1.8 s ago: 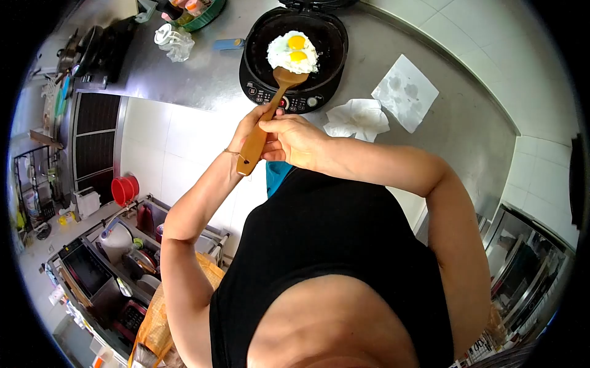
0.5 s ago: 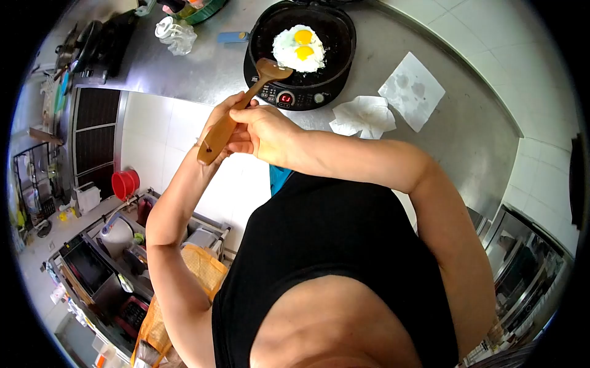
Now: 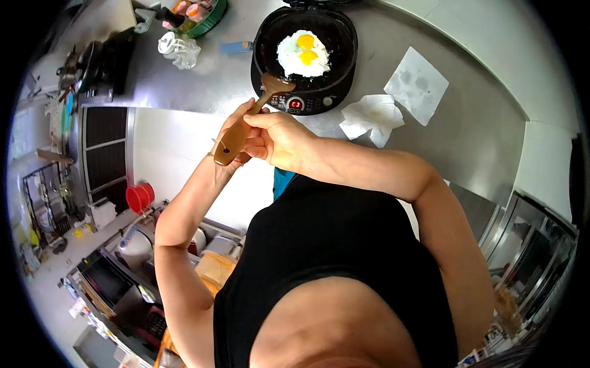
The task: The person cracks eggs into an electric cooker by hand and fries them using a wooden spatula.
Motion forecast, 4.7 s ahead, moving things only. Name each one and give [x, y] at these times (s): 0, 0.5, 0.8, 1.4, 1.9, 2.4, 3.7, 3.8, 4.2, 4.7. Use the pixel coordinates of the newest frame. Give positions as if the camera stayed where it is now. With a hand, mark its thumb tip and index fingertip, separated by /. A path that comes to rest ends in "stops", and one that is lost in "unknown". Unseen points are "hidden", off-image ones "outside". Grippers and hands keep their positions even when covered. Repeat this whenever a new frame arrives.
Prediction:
wooden spatula: [252, 112] [224, 101] [219, 92] [206, 98] [207, 81] [212, 79] [291, 51] [330, 37] [388, 7] outside
left hand: [248, 98]/[265, 106] [223, 89]/[236, 100] [220, 81]/[232, 94] [207, 87]/[214, 99] [207, 73]/[216, 85] [214, 71]/[219, 82] [307, 75]/[323, 80] [352, 75]/[367, 82] [326, 105]/[338, 113] [290, 134]/[300, 141]
right hand: [245, 113]/[242, 117] [209, 103]/[209, 107] [206, 95]/[203, 99] [191, 102]/[190, 106] [193, 86]/[190, 87] [193, 85]/[192, 85] [309, 99]/[306, 88] [362, 87]/[355, 85] [404, 3]/[423, 5] outside

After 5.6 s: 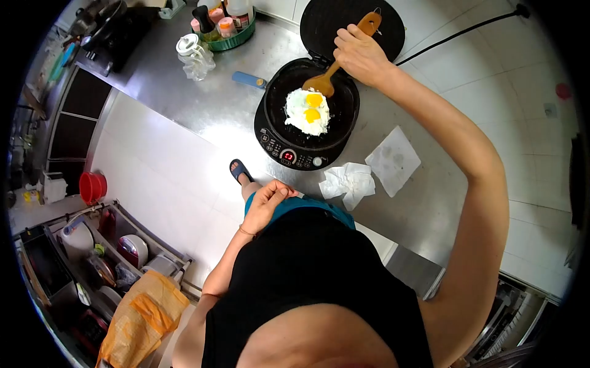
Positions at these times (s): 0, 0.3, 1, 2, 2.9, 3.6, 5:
wooden spatula: [338, 61] [340, 52] [319, 52] [314, 66] [326, 60] [316, 61] [361, 125]
right hand: [346, 55]/[349, 54] [346, 46]/[349, 46] [326, 47]/[328, 45] [320, 61]/[319, 57] [335, 54]/[340, 52] [323, 59]/[327, 53] [390, 149]/[383, 133]

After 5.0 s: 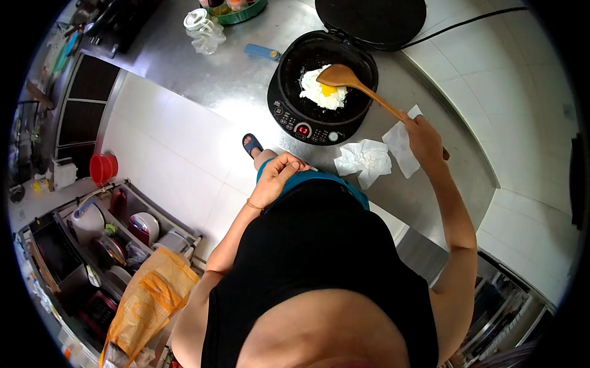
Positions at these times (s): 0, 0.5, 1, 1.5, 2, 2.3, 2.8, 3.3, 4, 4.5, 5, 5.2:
wooden spatula: [380, 100] [373, 88] [404, 72] [417, 83] [408, 73] [400, 66] [401, 59] [390, 41] [368, 26] [343, 21] [326, 28] [346, 44]
left hand: [298, 162]/[300, 169] [307, 165]/[309, 169] [307, 163]/[310, 170] [304, 162]/[308, 168] [312, 160]/[317, 167] [311, 161]/[315, 167] [309, 161]/[313, 167] [309, 162]/[314, 167] [303, 163]/[308, 167] [300, 163]/[304, 168] [302, 163]/[308, 168] [305, 163]/[311, 168]
right hand: [410, 127]/[402, 110] [395, 104]/[389, 93] [432, 76]/[426, 77] [436, 82]/[439, 84] [427, 72]/[430, 72] [421, 65]/[424, 66] [419, 56]/[422, 57] [406, 37]/[409, 34] [380, 20]/[380, 18] [359, 11]/[362, 11] [337, 30]/[340, 26] [354, 49]/[358, 49]

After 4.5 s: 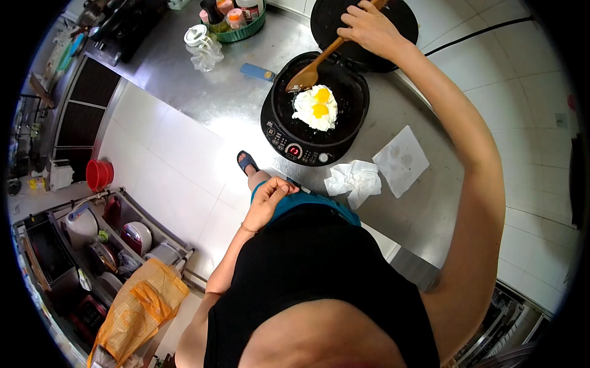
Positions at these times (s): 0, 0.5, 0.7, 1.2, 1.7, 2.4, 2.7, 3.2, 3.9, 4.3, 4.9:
wooden spatula: [334, 45] [317, 52] [336, 68] [347, 107] [343, 101] [351, 112] [344, 105] [345, 104] [355, 105] [365, 99] [359, 80]
right hand: [349, 34]/[353, 34] [326, 54]/[330, 50] [343, 73]/[348, 73] [379, 121]/[364, 106] [373, 118]/[361, 105] [380, 123]/[366, 112] [376, 117]/[360, 105] [376, 113]/[358, 102] [389, 113]/[368, 102] [390, 99]/[365, 92] [382, 76]/[362, 73]

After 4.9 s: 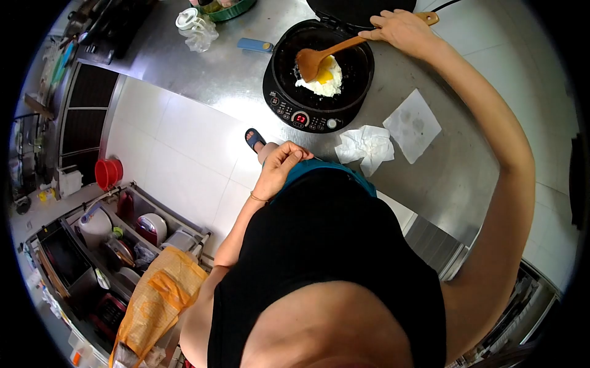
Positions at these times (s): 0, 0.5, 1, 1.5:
wooden spatula: [360, 40] [355, 44] [374, 35] [393, 83]
right hand: [384, 34]/[362, 33] [378, 37]/[358, 36] [408, 37]/[387, 31] [421, 110]/[419, 102]

